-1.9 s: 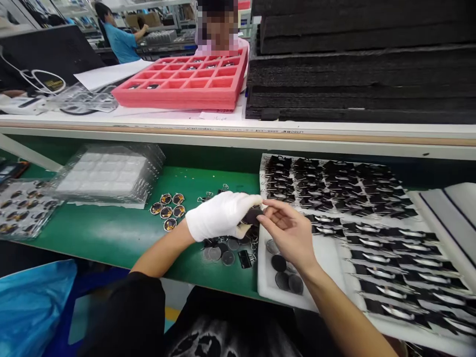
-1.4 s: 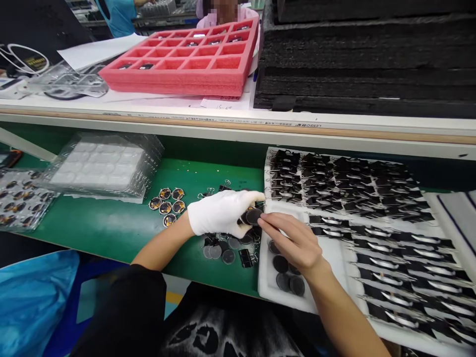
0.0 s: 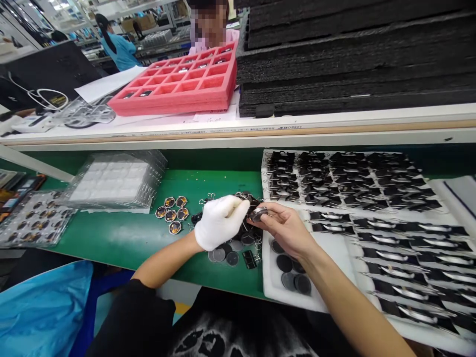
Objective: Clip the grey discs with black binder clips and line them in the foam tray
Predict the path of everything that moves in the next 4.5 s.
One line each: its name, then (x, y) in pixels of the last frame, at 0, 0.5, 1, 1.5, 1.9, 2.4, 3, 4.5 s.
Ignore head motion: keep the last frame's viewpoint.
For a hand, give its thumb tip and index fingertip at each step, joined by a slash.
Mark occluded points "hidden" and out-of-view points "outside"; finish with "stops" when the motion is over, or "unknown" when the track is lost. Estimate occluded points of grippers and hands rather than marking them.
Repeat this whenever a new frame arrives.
grey disc with round watch part: (259, 213) (254, 229) (264, 225) (273, 217) (267, 217) (258, 231) (266, 230) (337, 243)
black binder clip: (249, 203) (239, 223) (254, 228) (276, 204) (275, 206) (267, 219) (276, 220) (354, 245)
black binder clip: hidden hidden hidden hidden hidden (225, 202) (258, 214) (322, 242)
left hand: (243, 202)/(239, 213) (238, 232)/(218, 230) (239, 234)/(218, 233) (220, 186)/(211, 200) (214, 198)/(198, 200) (224, 206)/(205, 217) (253, 224)/(231, 223) (326, 249)/(313, 235)
right hand: (261, 216)/(257, 208) (255, 233)/(251, 226) (262, 227)/(256, 221) (275, 215)/(267, 200) (268, 217)/(265, 205) (260, 233)/(253, 213) (262, 236)/(261, 224) (295, 276)/(289, 262)

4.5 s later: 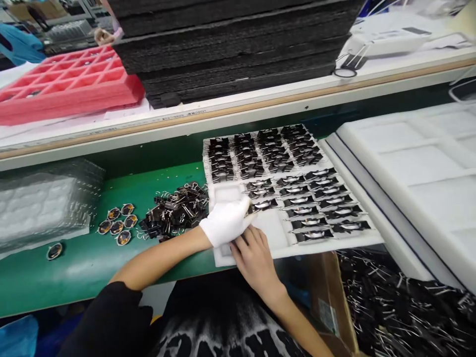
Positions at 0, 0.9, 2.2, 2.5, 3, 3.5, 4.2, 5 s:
grey disc: hidden hidden (193, 221) (185, 213) (182, 219) (193, 224) (194, 224) (178, 228)
round copper and black watch part: hidden hidden hidden (124, 205) (184, 209) (191, 223) (193, 225) (177, 230)
black binder clip: hidden hidden hidden hidden hidden hidden (164, 212) (174, 220)
left hand: (254, 213)/(247, 205) (257, 209)/(252, 202) (138, 213)/(137, 204) (133, 205)/(136, 205) (172, 209)/(180, 198) (184, 224)/(183, 207) (157, 212)/(162, 211) (170, 231)/(155, 237)
right hand: (237, 243)/(232, 234) (241, 236)/(236, 233) (194, 220)/(196, 217) (189, 220)/(185, 212) (201, 222)/(173, 225) (191, 229)/(193, 220) (189, 226)/(194, 219) (172, 231)/(179, 222)

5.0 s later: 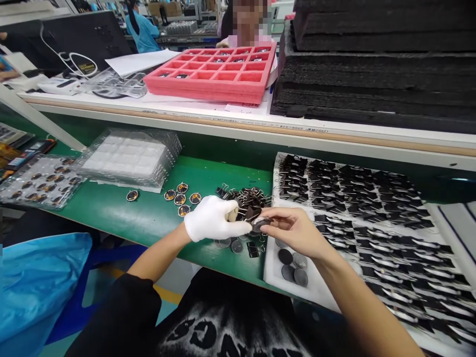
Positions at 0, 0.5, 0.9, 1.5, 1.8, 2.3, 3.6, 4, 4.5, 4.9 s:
grey disc: (260, 225) (286, 219) (290, 215) (277, 224) (274, 230) (286, 217) (336, 252) (343, 254) (341, 255) hidden
round copper and black watch part: (260, 227) (285, 221) (289, 216) (276, 225) (273, 231) (285, 218) (336, 254) (342, 255) (341, 256) hidden
black binder clip: (251, 215) (272, 219) (285, 208) (292, 215) (287, 222) (299, 212) (352, 256) (357, 259) (355, 260) hidden
black binder clip: hidden hidden hidden (241, 209) (263, 223) (264, 223) (322, 249) (330, 252) (328, 252) hidden
left hand: (245, 224)/(228, 222) (256, 227)/(242, 232) (238, 198)/(237, 206) (239, 201)/(228, 210) (253, 222)/(248, 228) (253, 230)/(240, 234) (319, 253)/(314, 247) (331, 256)/(322, 244) (320, 255)/(308, 248) (219, 196)/(221, 195)
right hand: (259, 227)/(257, 220) (282, 221)/(279, 215) (292, 218)/(289, 206) (280, 225)/(275, 215) (272, 232)/(268, 219) (285, 216)/(282, 215) (312, 288)/(308, 274) (306, 283)/(301, 271) (320, 284)/(315, 273) (303, 266)/(296, 252)

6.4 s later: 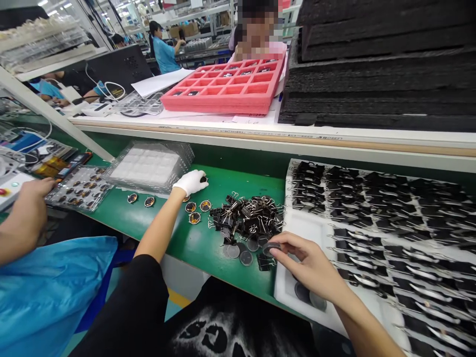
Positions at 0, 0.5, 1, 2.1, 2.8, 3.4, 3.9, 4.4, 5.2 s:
grey disc: (272, 248) (272, 227) (274, 220) (285, 234) (293, 230) (289, 234) (296, 229) (290, 230) (277, 235)
round copper and black watch part: (203, 179) (242, 206) (272, 221) (283, 236) (291, 232) (289, 236) (295, 230) (288, 231) (276, 235)
black binder clip: hidden hidden hidden (242, 205) (271, 222) (276, 234) (311, 222) (305, 225) (291, 230)
left hand: (207, 184)/(205, 176) (243, 196)/(251, 201) (275, 207)/(275, 220) (237, 204)/(231, 213) (260, 230)/(243, 231) (260, 236)/(251, 239) (256, 212)/(247, 211) (253, 217)/(251, 208) (263, 215)/(259, 223)
right hand: (270, 247)/(267, 244) (273, 226)/(272, 221) (274, 220)/(270, 207) (285, 235)/(281, 226) (286, 233)/(282, 225) (284, 237)/(282, 228) (299, 230)/(298, 221) (293, 229)/(293, 225) (278, 239)/(277, 227)

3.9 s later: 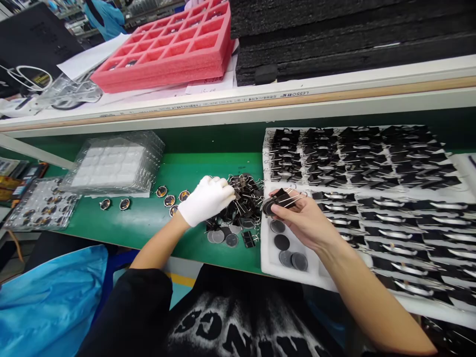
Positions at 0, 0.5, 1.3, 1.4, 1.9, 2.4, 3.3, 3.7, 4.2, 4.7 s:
grey disc: (270, 206) (265, 208) (252, 216) (255, 216) (273, 197) (268, 203) (344, 247) (347, 249) hidden hidden
round copper and black watch part: (269, 207) (264, 209) (251, 217) (254, 217) (272, 199) (268, 204) (343, 248) (347, 250) hidden hidden
black binder clip: (282, 197) (278, 200) (263, 209) (265, 209) (287, 191) (279, 198) (364, 252) (369, 255) hidden hidden
black binder clip: hidden hidden (244, 204) (242, 203) (253, 207) (257, 207) (331, 244) (331, 245) hidden hidden
grey disc: hidden hidden hidden hidden hidden hidden hidden hidden (296, 260) (244, 243)
left hand: (233, 195)/(225, 196) (232, 201)/(229, 192) (237, 198)/(236, 207) (240, 202)/(237, 212) (245, 213)/(228, 221) (248, 213)/(237, 227) (331, 253)/(312, 241) (328, 251)/(310, 235) (188, 197)/(191, 189) (185, 206)/(190, 190)
right hand: (271, 207)/(272, 198) (267, 207)/(269, 202) (253, 220)/(253, 208) (253, 221)/(253, 205) (273, 195)/(276, 194) (264, 206)/(268, 198) (357, 299)/(389, 300) (346, 282)/(342, 273) (325, 276)/(294, 256) (253, 250)/(246, 246)

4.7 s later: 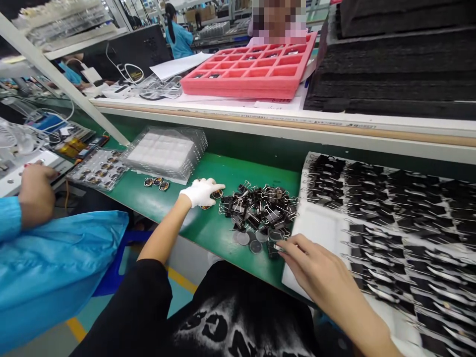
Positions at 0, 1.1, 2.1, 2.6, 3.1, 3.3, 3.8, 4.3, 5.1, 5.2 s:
grey disc: (278, 246) (299, 218) (303, 232) (301, 238) (310, 235) (314, 227) (323, 224) (299, 232) (312, 219) (310, 218)
round copper and black watch part: (216, 193) (297, 220) (301, 233) (299, 239) (309, 237) (313, 229) (321, 225) (298, 234) (311, 219) (309, 219)
black binder clip: hidden hidden (297, 213) (289, 225) (294, 236) (300, 226) (332, 213) (311, 228) (329, 214) (326, 214)
left hand: (215, 200)/(223, 187) (262, 210)/(278, 190) (281, 221)/(283, 218) (280, 229)/(262, 228) (281, 240)/(262, 237) (270, 211)/(264, 218) (269, 213)/(261, 206) (281, 208)/(273, 215) (283, 227)/(268, 233) (284, 230)/(270, 237)
right hand: (288, 254)/(278, 249) (301, 220)/(307, 206) (302, 232)/(297, 223) (301, 240)/(294, 231) (305, 237)/(301, 227) (312, 229)/(309, 215) (330, 222)/(323, 213) (298, 235)/(298, 222) (316, 215)/(317, 214) (311, 217)/(313, 215)

